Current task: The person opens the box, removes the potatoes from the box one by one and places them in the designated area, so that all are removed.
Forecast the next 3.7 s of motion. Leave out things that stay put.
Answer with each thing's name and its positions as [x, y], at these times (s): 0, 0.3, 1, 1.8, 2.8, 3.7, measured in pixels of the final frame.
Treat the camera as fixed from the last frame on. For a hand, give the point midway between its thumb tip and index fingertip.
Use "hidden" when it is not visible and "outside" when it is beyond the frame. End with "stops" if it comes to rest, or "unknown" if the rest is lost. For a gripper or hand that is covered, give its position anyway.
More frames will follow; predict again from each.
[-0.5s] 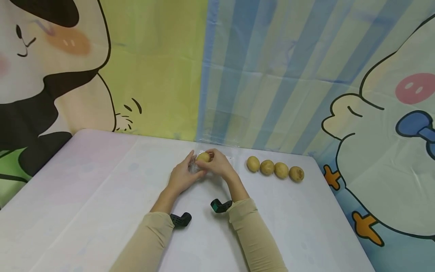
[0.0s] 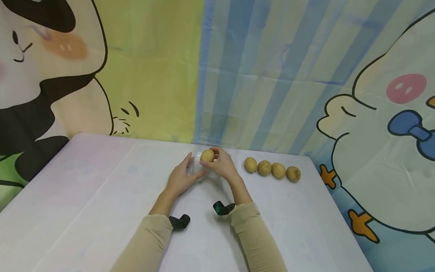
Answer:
yellow potato: [207, 156] [226, 154] [248, 161] [255, 180] [254, 179] [252, 183]
right hand: [204, 155] [221, 152] [244, 162] [253, 181] [253, 179] [236, 162]

